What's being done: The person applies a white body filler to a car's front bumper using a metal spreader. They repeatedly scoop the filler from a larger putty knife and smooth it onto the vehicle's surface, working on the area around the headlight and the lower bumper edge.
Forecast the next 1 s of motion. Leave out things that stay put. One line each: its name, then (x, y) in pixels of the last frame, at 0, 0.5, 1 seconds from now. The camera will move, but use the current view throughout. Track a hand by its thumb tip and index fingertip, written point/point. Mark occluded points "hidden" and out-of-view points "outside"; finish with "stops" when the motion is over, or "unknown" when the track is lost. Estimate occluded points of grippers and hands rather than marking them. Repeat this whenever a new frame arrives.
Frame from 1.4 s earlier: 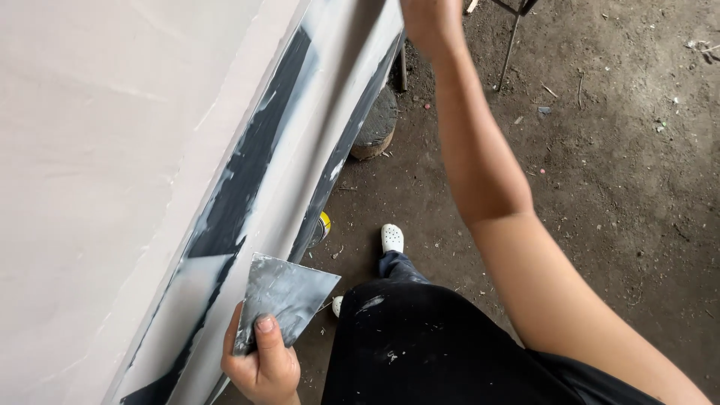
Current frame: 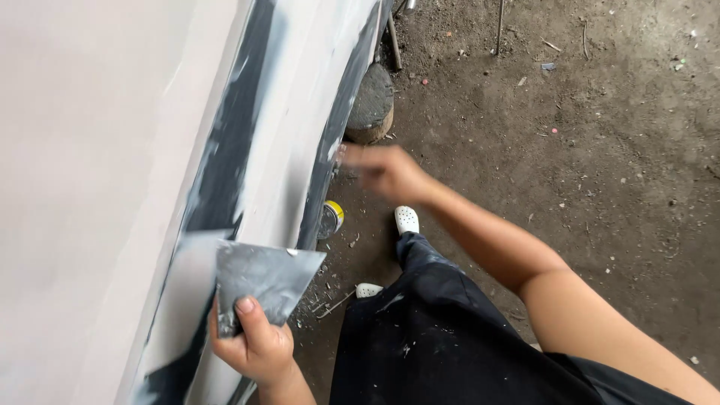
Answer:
wide metal putty spreader: (263, 282) (283, 301) (290, 283)
left hand: (241, 303)/(230, 291) (266, 311)/(263, 300) (273, 296)/(268, 279)

